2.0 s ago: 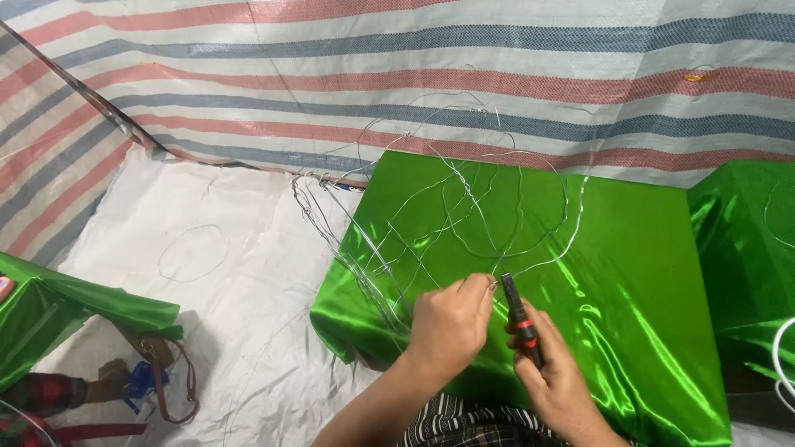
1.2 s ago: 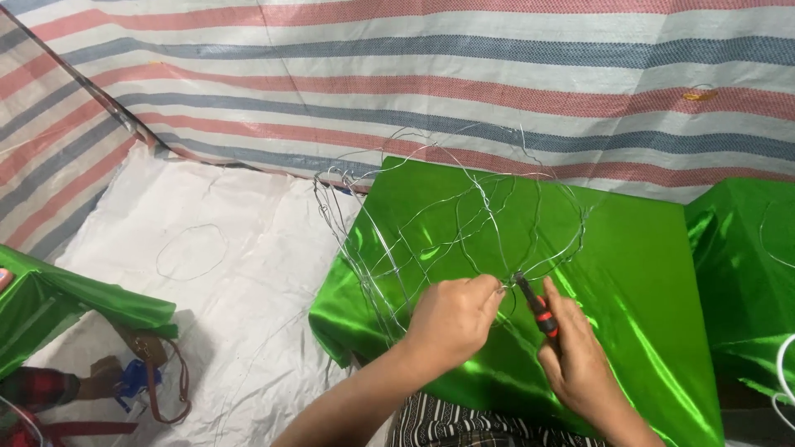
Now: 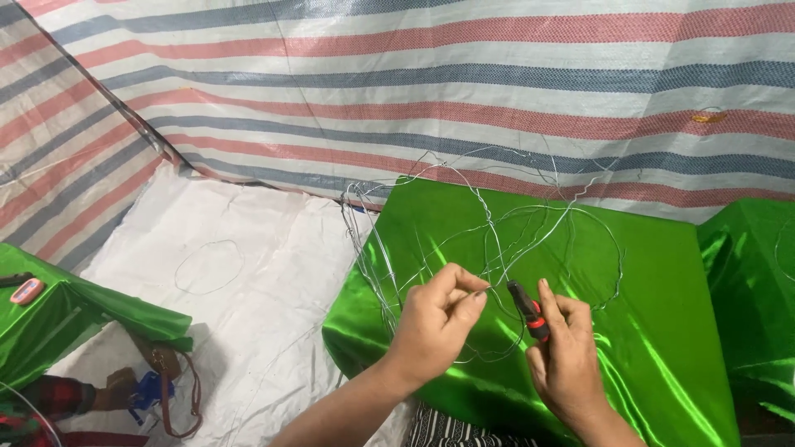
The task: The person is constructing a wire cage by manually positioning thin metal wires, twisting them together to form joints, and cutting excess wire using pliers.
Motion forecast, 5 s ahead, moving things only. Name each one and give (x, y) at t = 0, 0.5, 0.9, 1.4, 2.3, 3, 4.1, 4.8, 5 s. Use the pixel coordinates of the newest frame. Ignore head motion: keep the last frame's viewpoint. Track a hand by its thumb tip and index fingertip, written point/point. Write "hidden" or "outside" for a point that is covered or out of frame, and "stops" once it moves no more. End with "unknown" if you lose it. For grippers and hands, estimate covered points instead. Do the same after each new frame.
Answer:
red and black pliers: (533, 319) (559, 332) (557, 338) (557, 339) (553, 341) (555, 346) (551, 358) (559, 339) (620, 304)
wire cage frame: (472, 246) (479, 247) (477, 242) (474, 239) (468, 242) (465, 240) (453, 232) (459, 233) (459, 237)
left hand: (481, 296)/(483, 300) (510, 294)/(515, 294) (529, 296)/(533, 297) (534, 295)/(531, 302) (538, 298)/(535, 292) (547, 299)/(537, 292) (511, 316)/(508, 328) (503, 303)/(507, 309) (516, 318)/(523, 316)
right hand: (541, 344)/(548, 285) (561, 368)/(551, 319) (558, 373)/(550, 330) (555, 370)/(551, 336) (563, 383)/(563, 333) (542, 380)/(536, 345) (550, 388)/(538, 342) (550, 374)/(537, 329) (593, 325)/(598, 281)

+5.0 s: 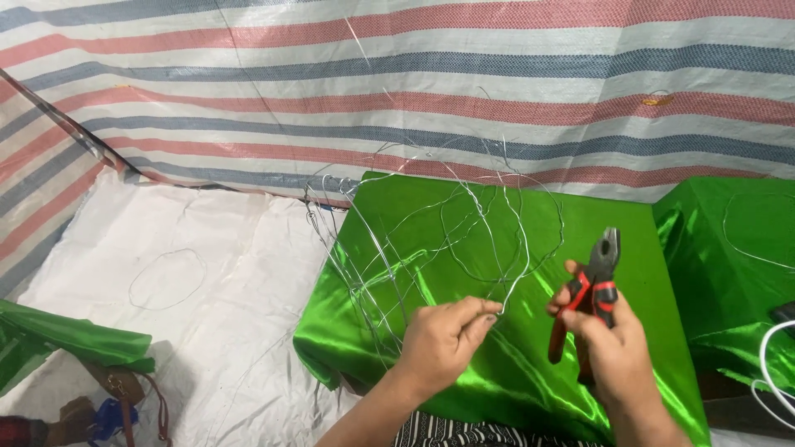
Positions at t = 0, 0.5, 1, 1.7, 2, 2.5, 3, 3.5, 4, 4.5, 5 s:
red and black pliers: (591, 293) (579, 198) (651, 185) (637, 218) (606, 306) (514, 337) (525, 332) stops
wire cage frame: (429, 236) (431, 250) (419, 238) (385, 223) (396, 227) (398, 228) (402, 225) stops
left hand: (492, 316)/(498, 314) (487, 341)/(492, 344) (476, 279)/(481, 284) (471, 271)/(479, 272) (486, 281)/(491, 286) (495, 290)/(499, 293) (505, 296)/(509, 293) (509, 297)/(512, 290) (509, 296)/(511, 287) stops
right hand: (567, 316)/(568, 270) (545, 219)/(551, 181) (607, 199)/(614, 172) (615, 220)/(621, 195) (590, 316)/(591, 299) (506, 362)/(503, 335) (510, 346)/(509, 327) stops

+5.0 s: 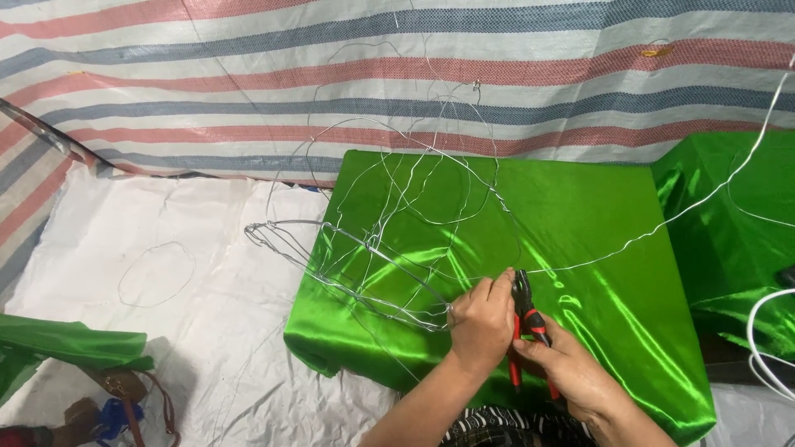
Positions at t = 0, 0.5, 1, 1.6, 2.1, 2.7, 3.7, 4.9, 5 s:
red and black pliers: (528, 323) (528, 312) (532, 314) (534, 324) (525, 344) (520, 346) (515, 334) (537, 336) (537, 336)
wire cage frame: (388, 211) (388, 203) (389, 204) (387, 205) (396, 215) (403, 218) (401, 207) (417, 207) (418, 207)
left hand: (510, 284)/(508, 270) (509, 272)/(512, 261) (508, 273)/(514, 262) (506, 281)/(510, 291) (486, 310)/(491, 293) (465, 340)/(485, 304) (479, 296)/(478, 292) (493, 304)/(495, 297) (493, 301)/(495, 295)
right hand: (515, 341)/(509, 317) (513, 331)/(508, 312) (524, 340)/(514, 310) (529, 349)/(518, 317) (527, 372)/(519, 338) (527, 373)/(515, 336) (520, 358)/(509, 322) (548, 362)/(536, 318) (549, 364)/(532, 320)

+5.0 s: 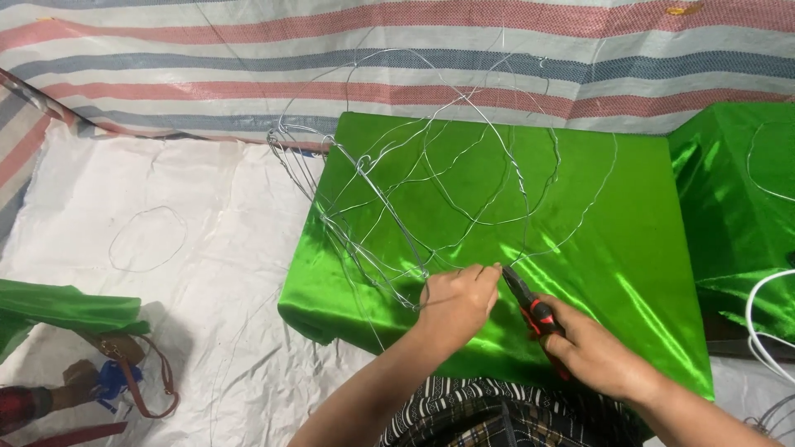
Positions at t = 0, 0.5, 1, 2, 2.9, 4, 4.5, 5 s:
red and black pliers: (535, 312) (541, 312) (537, 313) outside hidden (507, 380) (514, 376) (517, 409)
wire cage frame: (416, 176) (419, 177) (431, 176) (435, 178) (432, 184) (431, 188) stops
left hand: (492, 277)/(495, 271) (494, 276)/(498, 272) (474, 296)/(479, 299) (457, 237)/(456, 244) (474, 272)/(475, 281) (464, 284)/(468, 291) (460, 285)/(468, 289) (464, 275)/(468, 276)
right hand: (546, 340)/(531, 296) (549, 335)/(533, 301) (556, 341)/(537, 296) (508, 286)/(500, 235) (503, 251)/(504, 240) (499, 275)/(492, 244) (501, 281)/(488, 252) (514, 310)/(497, 254)

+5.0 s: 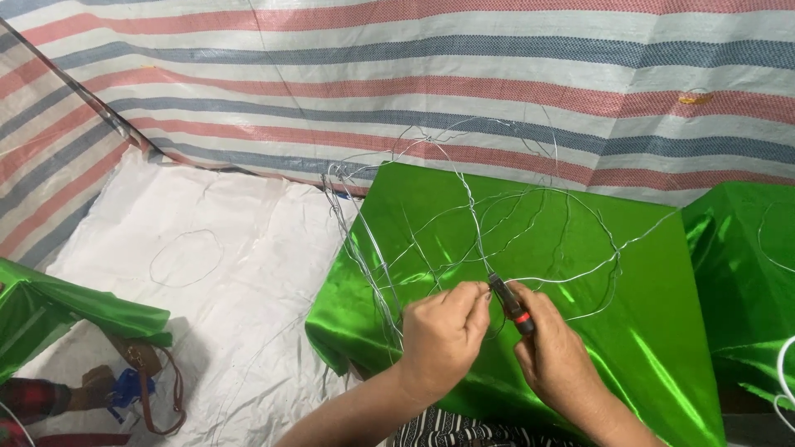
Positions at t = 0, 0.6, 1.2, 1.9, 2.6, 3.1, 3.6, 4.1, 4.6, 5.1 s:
red and black pliers: (517, 313) (535, 324) (596, 330) (609, 328) stops
wire cage frame: (462, 231) (464, 231) (467, 211) (461, 219) (462, 195) (436, 184) (406, 169) (426, 162) (448, 204) (448, 206)
left hand: (484, 293)/(487, 295) (487, 282)/(490, 289) (437, 223)/(446, 213) (376, 333)/(372, 297) (408, 270)/(391, 262) (321, 212)/(320, 216) (265, 223)/(274, 218) (306, 233)/(311, 228) (351, 217)/(350, 211) (324, 236)/(339, 231)
right hand: (527, 342)/(514, 287) (543, 358)/(527, 300) (624, 361)/(613, 317) (488, 327)/(488, 280) (510, 265)/(507, 229) (520, 267)/(525, 244) (506, 247)/(499, 239) (528, 237)/(523, 231) (558, 235)/(553, 227) (516, 268)/(512, 252)

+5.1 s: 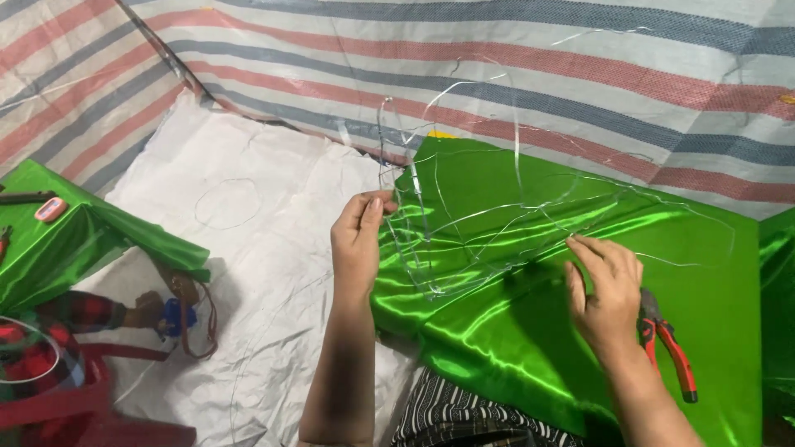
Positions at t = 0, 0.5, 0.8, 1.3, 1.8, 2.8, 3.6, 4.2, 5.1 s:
wire cage frame: (503, 186) (505, 199) (504, 183) (501, 174) (510, 170) (508, 172) (508, 183) (501, 180) (504, 189)
left hand: (376, 200)/(390, 197) (413, 281)/(422, 286) (430, 269)/(426, 249) (497, 272)/(504, 255) (507, 271)/(507, 255) (508, 260)/(503, 255) (480, 259)/(452, 224) (483, 265)/(481, 250) (496, 293)/(505, 253)
right hand: (569, 262)/(568, 244) (456, 304)/(457, 280) (496, 238)/(498, 237) (562, 231)/(548, 210) (513, 259)/(520, 250) (512, 273)/(516, 264) (513, 278)/(510, 272) (508, 273)/(500, 272) (534, 277)/(527, 282)

